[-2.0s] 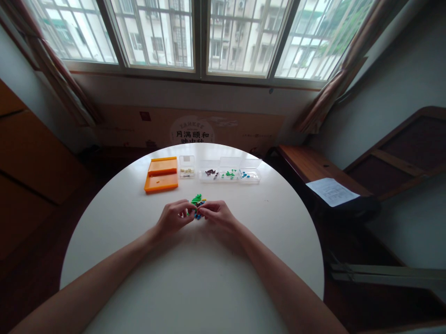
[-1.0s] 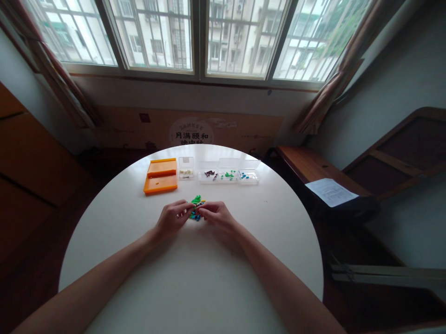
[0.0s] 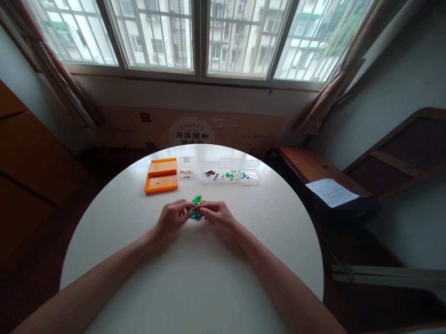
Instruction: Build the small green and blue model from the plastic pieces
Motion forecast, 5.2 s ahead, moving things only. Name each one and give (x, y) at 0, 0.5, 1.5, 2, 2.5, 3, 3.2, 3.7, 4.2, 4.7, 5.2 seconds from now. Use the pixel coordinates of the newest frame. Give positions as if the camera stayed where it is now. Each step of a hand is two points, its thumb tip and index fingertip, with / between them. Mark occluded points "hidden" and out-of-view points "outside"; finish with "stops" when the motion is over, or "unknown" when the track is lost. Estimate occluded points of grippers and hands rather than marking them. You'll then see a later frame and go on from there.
right hand: (200, 210)/(195, 208) (200, 210)/(195, 209) (200, 210)/(196, 210) (200, 210)/(196, 210) (200, 210)/(196, 209) (199, 211)/(196, 209) (198, 212)/(196, 210) (199, 212)/(196, 211) (203, 205)/(202, 204) (229, 169)/(230, 172) (212, 194)/(210, 192)

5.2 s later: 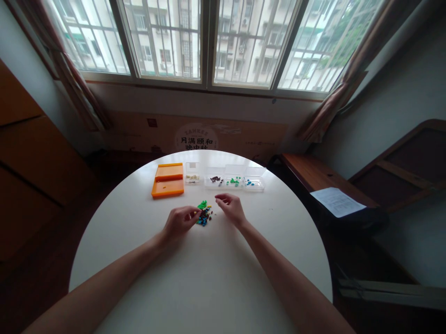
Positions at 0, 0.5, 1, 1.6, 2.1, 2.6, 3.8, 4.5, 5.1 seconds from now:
small yellow plastic piece: (209, 207) (209, 208) (212, 209) (211, 209) (214, 209) (216, 207) (204, 215) stops
right hand: (217, 199)/(215, 198) (211, 212)/(207, 207) (215, 209)/(212, 207) (214, 211)/(207, 207) (216, 208)/(213, 208) (216, 207)/(213, 208) (205, 217)/(204, 215) stops

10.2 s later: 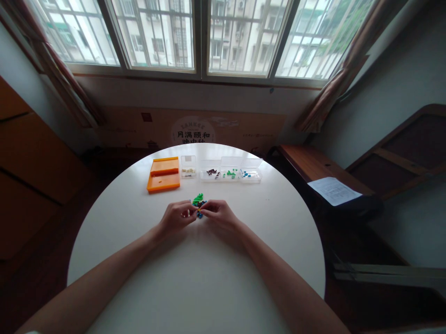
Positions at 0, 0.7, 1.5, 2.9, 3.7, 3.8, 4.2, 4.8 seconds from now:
small yellow plastic piece: (199, 210) (198, 211) (200, 209) (203, 192) (208, 195) (209, 196) (210, 199) (202, 205)
right hand: (200, 212)/(199, 211) (200, 213)/(199, 212) (202, 210)/(201, 210) (208, 203)/(202, 190) (210, 200)/(205, 197) (210, 200)/(206, 200) (211, 200)/(209, 202) (203, 204)/(202, 207)

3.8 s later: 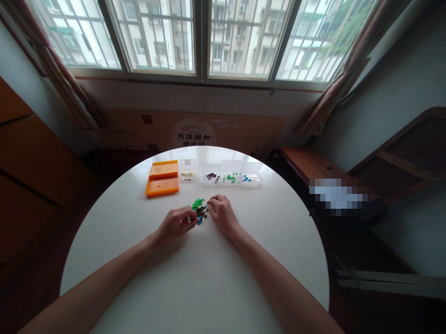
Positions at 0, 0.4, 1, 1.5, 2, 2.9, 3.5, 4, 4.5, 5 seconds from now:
small yellow plastic piece: (208, 201) (210, 204) (201, 211) (199, 214) stops
left hand: (195, 220)/(195, 222) (195, 220)/(194, 223) (196, 217)/(199, 211) (196, 220)/(200, 216) (195, 216)/(196, 216) stops
right hand: (210, 205)/(205, 205) (211, 205)/(208, 206) (202, 210)/(201, 212) (199, 213)/(197, 217) (199, 212)/(198, 213) (199, 213)/(198, 215) (199, 215)/(197, 214) (198, 216)/(198, 214) (197, 217)/(197, 215) (197, 217)/(195, 218)

